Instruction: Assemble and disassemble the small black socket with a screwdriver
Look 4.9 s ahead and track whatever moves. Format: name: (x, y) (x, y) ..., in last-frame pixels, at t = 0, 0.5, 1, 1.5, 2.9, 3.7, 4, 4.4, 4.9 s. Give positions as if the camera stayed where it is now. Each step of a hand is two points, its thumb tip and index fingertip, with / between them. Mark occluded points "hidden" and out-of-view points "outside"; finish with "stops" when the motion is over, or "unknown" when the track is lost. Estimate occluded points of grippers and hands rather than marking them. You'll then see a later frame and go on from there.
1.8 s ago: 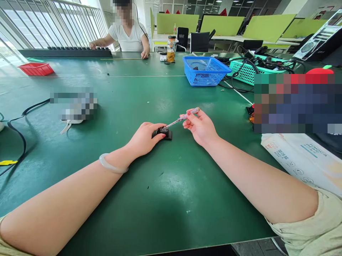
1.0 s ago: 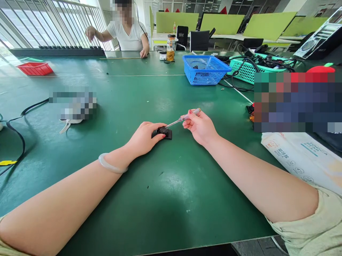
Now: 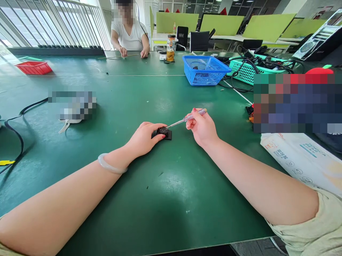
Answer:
clear-handled screwdriver: (187, 119) (185, 119) (189, 121) (189, 121) (172, 148) (184, 136) (184, 136) (185, 134) (183, 137)
right hand: (190, 106)/(193, 113) (189, 108)/(192, 114) (194, 107)/(197, 112) (194, 107)/(197, 113) (169, 150)/(168, 155) (179, 138)/(182, 139) (180, 138)/(182, 140) (182, 135)/(184, 137) (178, 139)/(181, 141)

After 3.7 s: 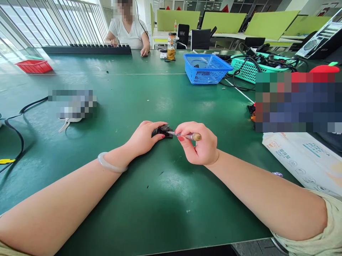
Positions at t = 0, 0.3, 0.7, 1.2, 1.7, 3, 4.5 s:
clear-handled screwdriver: (184, 135) (184, 135) (185, 133) (183, 136) (184, 135) (185, 129) (190, 119)
right hand: (179, 137)/(182, 138) (180, 136)/(182, 139) (182, 134)/(184, 136) (178, 138)/(181, 140) (179, 136)/(181, 138) (183, 129)/(184, 131) (195, 106)/(198, 112)

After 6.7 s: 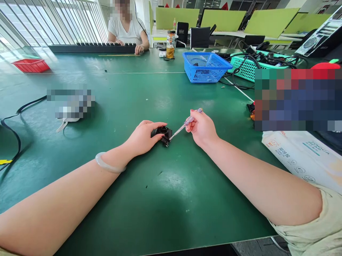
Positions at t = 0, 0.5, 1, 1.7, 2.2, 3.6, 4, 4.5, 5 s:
clear-handled screwdriver: (186, 124) (187, 117) (178, 123) (186, 117) (186, 118) (178, 127) (175, 127) (183, 127) (186, 124)
right hand: (189, 109)/(194, 116) (192, 104)/(196, 103) (174, 126)/(175, 108) (181, 114)/(187, 105) (182, 117)/(188, 106) (177, 129)/(180, 122) (173, 128)/(170, 116) (180, 127)/(180, 121) (180, 125)/(184, 114)

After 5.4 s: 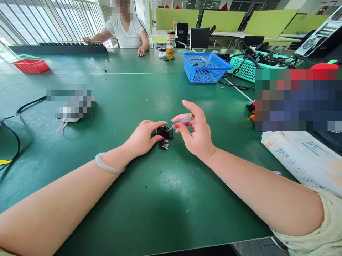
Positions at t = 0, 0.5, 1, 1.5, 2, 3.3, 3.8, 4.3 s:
clear-handled screwdriver: (181, 122) (177, 123) (191, 121) (192, 118) (192, 118) (190, 118) (189, 118) (187, 119)
black square socket faceplate: (163, 134) (164, 128) (153, 120) (147, 126) (142, 129) hidden hidden (42, 144)
round black socket core: (163, 131) (164, 133) (163, 131) (164, 135) (162, 135) hidden (56, 151) (56, 151)
left hand: (161, 137)/(166, 124) (162, 133)/(166, 123) (147, 124)/(154, 113) (171, 144)/(173, 128) (165, 141)/(168, 132) unknown
right hand: (177, 124)/(180, 104) (177, 124)/(171, 111) (192, 125)/(198, 109) (194, 117)/(199, 101) (194, 111)/(199, 99) (193, 111)/(196, 99) (192, 111)/(194, 100) (191, 111)/(193, 100)

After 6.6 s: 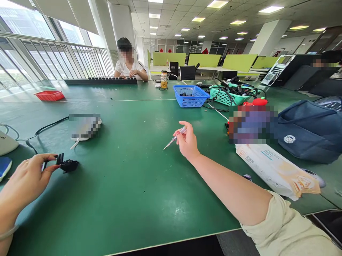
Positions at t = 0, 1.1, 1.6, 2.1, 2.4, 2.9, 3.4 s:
black square socket faceplate: (60, 159) (73, 159) (72, 157) (70, 162) (68, 162) (160, 155) (161, 151)
left hand: (58, 162)/(58, 155) (74, 163)/(78, 154) (74, 160)/(77, 153) (74, 163)/(75, 156) (71, 161)/(76, 158) (164, 158)/(164, 152) (166, 157)/(167, 144)
right hand: (177, 131)/(178, 124) (176, 133)/(178, 125) (176, 133)/(177, 125) (176, 133)/(177, 125) (176, 134)/(176, 125) (172, 143)/(169, 138) (171, 134)/(175, 143)

